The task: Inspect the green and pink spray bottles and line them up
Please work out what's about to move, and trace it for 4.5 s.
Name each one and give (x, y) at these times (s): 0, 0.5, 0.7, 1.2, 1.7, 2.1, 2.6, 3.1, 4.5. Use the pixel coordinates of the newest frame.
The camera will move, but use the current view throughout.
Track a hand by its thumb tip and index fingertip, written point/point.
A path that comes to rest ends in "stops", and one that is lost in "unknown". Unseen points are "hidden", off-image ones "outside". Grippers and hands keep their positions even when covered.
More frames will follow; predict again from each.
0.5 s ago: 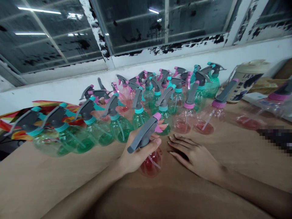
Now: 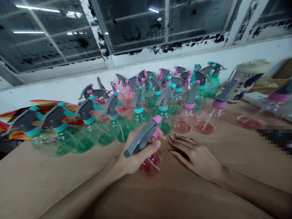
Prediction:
pink spray bottle with grey trigger: (149, 153) (150, 153) (150, 153) (150, 153) (150, 157) (153, 162) (186, 171) (272, 143) (240, 105)
right hand: (175, 153)/(169, 143) (175, 153)/(169, 143) (175, 153)/(168, 143) (175, 153)/(169, 144) (175, 153)/(169, 143) (173, 164)/(169, 149) (172, 200)/(179, 167) (269, 163)/(263, 137) (287, 97)/(285, 97)

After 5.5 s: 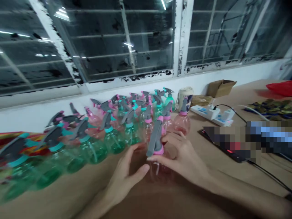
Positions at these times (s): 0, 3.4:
right hand: (152, 157)/(159, 150) (144, 175)/(136, 163)

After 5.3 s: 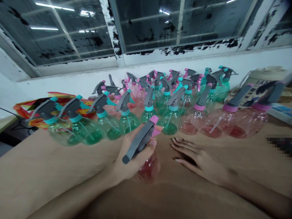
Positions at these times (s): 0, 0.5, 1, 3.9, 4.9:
pink spray bottle with grey trigger: hidden (146, 156) (146, 158) (231, 163) (276, 109)
right hand: (179, 162)/(171, 145) (179, 162)/(171, 145) (179, 162)/(171, 145) (241, 190)/(234, 151) (273, 116)/(272, 104)

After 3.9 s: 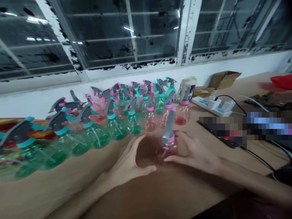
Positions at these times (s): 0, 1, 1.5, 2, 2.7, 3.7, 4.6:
pink spray bottle with grey trigger: (167, 145) (197, 104) (196, 110) stops
green spray bottle with grey trigger: (7, 162) (7, 162) (7, 162) (7, 162) outside (131, 157) (122, 155)
left hand: (153, 168)/(146, 135) (152, 158)/(154, 142) (117, 163)/(119, 151) outside outside (141, 160)/(131, 145) (125, 145)/(132, 129)
right hand: (169, 160)/(168, 136) (196, 108)/(196, 101) (201, 117)/(203, 104) (138, 191)/(130, 181) (119, 189)/(112, 176) (131, 178)/(132, 152) (144, 158)/(139, 145)

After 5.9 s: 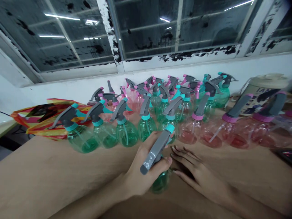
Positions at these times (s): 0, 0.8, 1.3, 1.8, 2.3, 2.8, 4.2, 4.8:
left hand: (170, 158)/(173, 137) (166, 154)/(170, 143) (164, 156)/(171, 142) (166, 157)/(172, 141) (165, 154)/(172, 147) (164, 156)/(169, 148) (164, 156)/(173, 139) (164, 156)/(173, 139)

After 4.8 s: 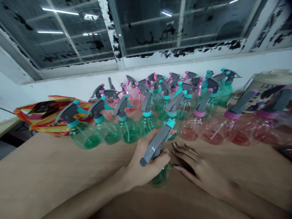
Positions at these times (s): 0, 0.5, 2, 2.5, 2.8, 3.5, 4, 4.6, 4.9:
green spray bottle with grey trigger: (157, 163) (157, 160) (36, 173) (46, 157) (50, 149) (59, 134) stops
green spray bottle with grey trigger: (81, 129) (81, 129) (81, 129) (81, 129) (81, 129) (81, 138) (74, 176) (136, 176) (150, 171)
left hand: (165, 152)/(174, 135) (168, 146)/(171, 140) (32, 161)/(35, 154) unknown
right hand: (179, 168)/(171, 152) (178, 168)/(172, 152) (158, 176)/(156, 163) (125, 186)/(121, 178) (95, 164)/(102, 146) (69, 143)/(88, 125) (63, 189)/(83, 162) (167, 179)/(164, 159) (180, 174)/(173, 154)

